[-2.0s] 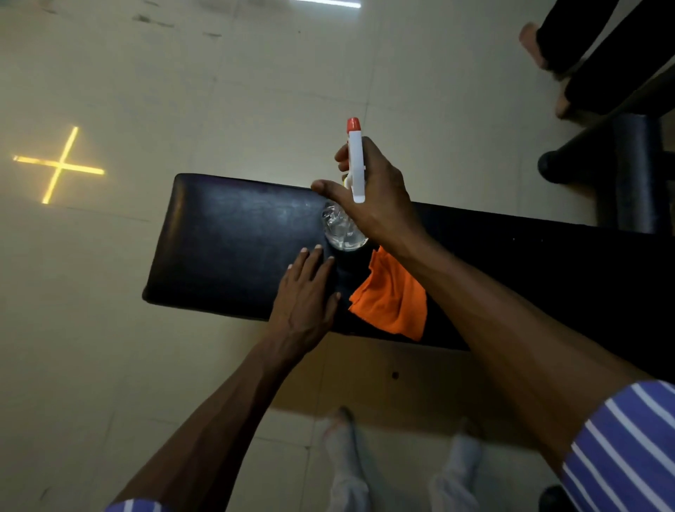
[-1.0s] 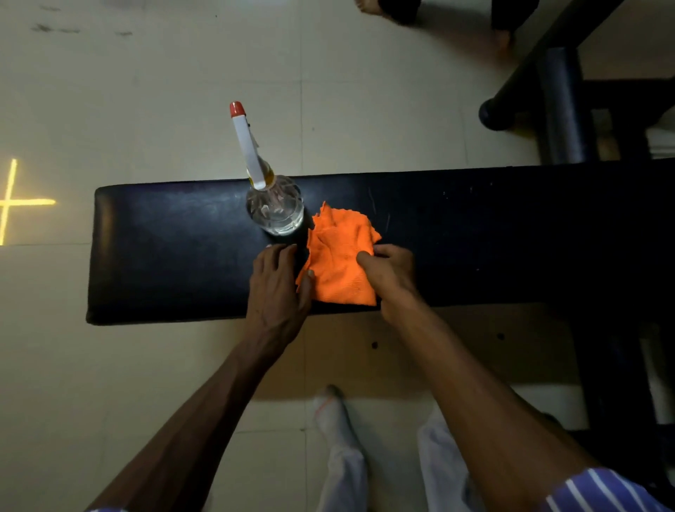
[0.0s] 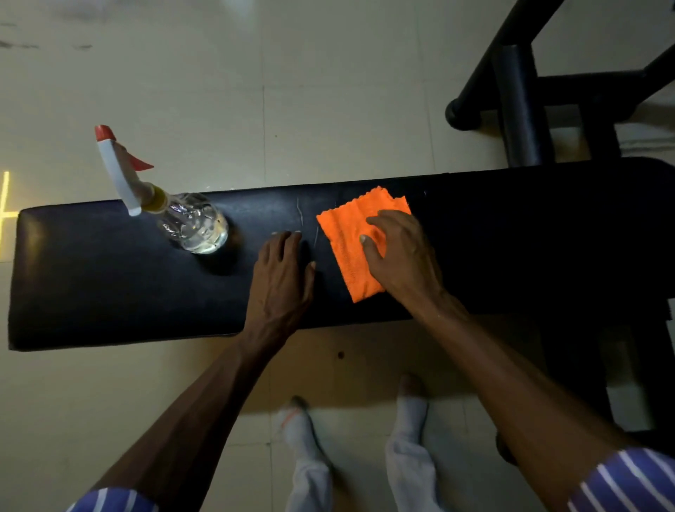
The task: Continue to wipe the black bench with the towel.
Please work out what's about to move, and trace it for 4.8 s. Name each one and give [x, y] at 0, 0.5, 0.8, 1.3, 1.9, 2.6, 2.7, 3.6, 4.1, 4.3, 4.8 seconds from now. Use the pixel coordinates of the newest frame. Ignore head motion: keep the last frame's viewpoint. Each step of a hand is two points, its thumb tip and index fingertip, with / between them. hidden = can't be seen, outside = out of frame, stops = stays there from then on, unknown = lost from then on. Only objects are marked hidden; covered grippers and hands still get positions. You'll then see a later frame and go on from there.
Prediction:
orange towel: [363, 239] [371, 211] [356, 228] [381, 220] [480, 186] [509, 202] [510, 211] [649, 178] outside outside outside
left hand: [310, 268]/[297, 242] [305, 254]/[294, 220] [300, 253]/[291, 217] [314, 242]/[309, 204] [375, 237]/[372, 202] [432, 222]/[430, 186] [446, 219]/[444, 185] [543, 207]/[545, 173] [592, 215]/[599, 182] [605, 214]/[613, 181] [608, 212]/[620, 180]
right hand: [366, 238]/[371, 221] [344, 207]/[346, 176] [330, 231]/[328, 198] [364, 220]/[359, 189] [462, 178]/[468, 154] [488, 196]/[492, 168] [488, 212]/[488, 179] [637, 176]/[656, 150] outside outside outside

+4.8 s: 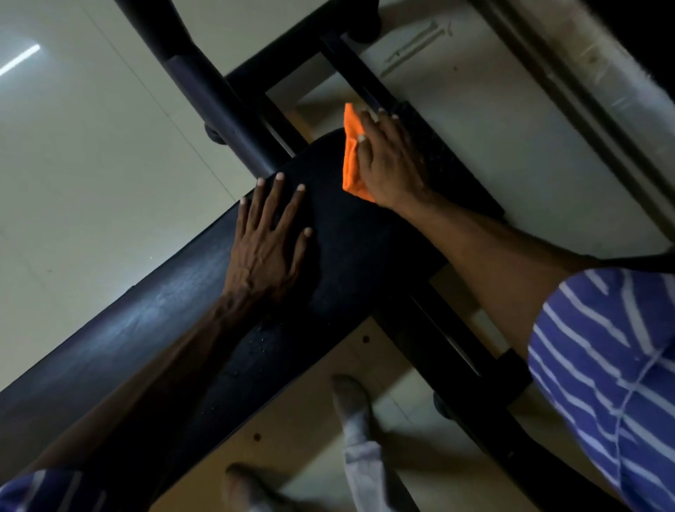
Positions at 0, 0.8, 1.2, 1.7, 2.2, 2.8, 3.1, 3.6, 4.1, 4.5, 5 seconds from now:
orange towel: [363, 153] [385, 245] [329, 291] [299, 312] [262, 348] [180, 430] [185, 398] [136, 449] [96, 494] outside outside
left hand: [305, 228]/[296, 185] [272, 270]/[271, 228] [234, 303]/[243, 257] [203, 333]/[208, 287] [153, 369]/[152, 322] [97, 425]/[84, 377] [74, 459]/[55, 414] outside/[5, 469] outside outside outside
right hand: [363, 142]/[364, 111] [374, 234]/[384, 197] [316, 286]/[318, 244] [282, 305]/[288, 262] [244, 342]/[254, 300] [153, 434]/[147, 390] [160, 396]/[158, 351] [113, 449]/[109, 404] [68, 495]/[68, 448] outside/[33, 501] outside/[70, 489]

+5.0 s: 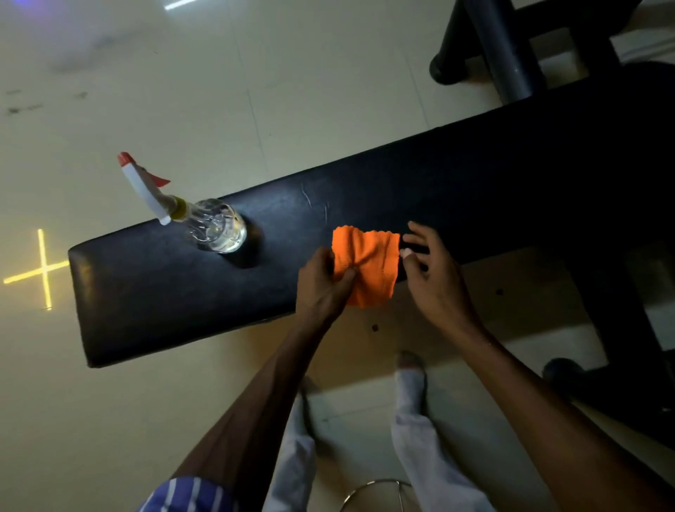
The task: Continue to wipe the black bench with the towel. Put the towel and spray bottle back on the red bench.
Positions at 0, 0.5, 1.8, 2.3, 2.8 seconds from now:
orange towel: [366, 265] [234, 281] [240, 473] outside outside
clear spray bottle with white and red trigger: [198, 216] [198, 216] [362, 506] outside outside
left hand: [351, 271]/[335, 275] [229, 286]/[222, 281] [235, 479]/[233, 456] outside outside
right hand: [407, 252]/[408, 222] [232, 238]/[247, 206] outside outside outside

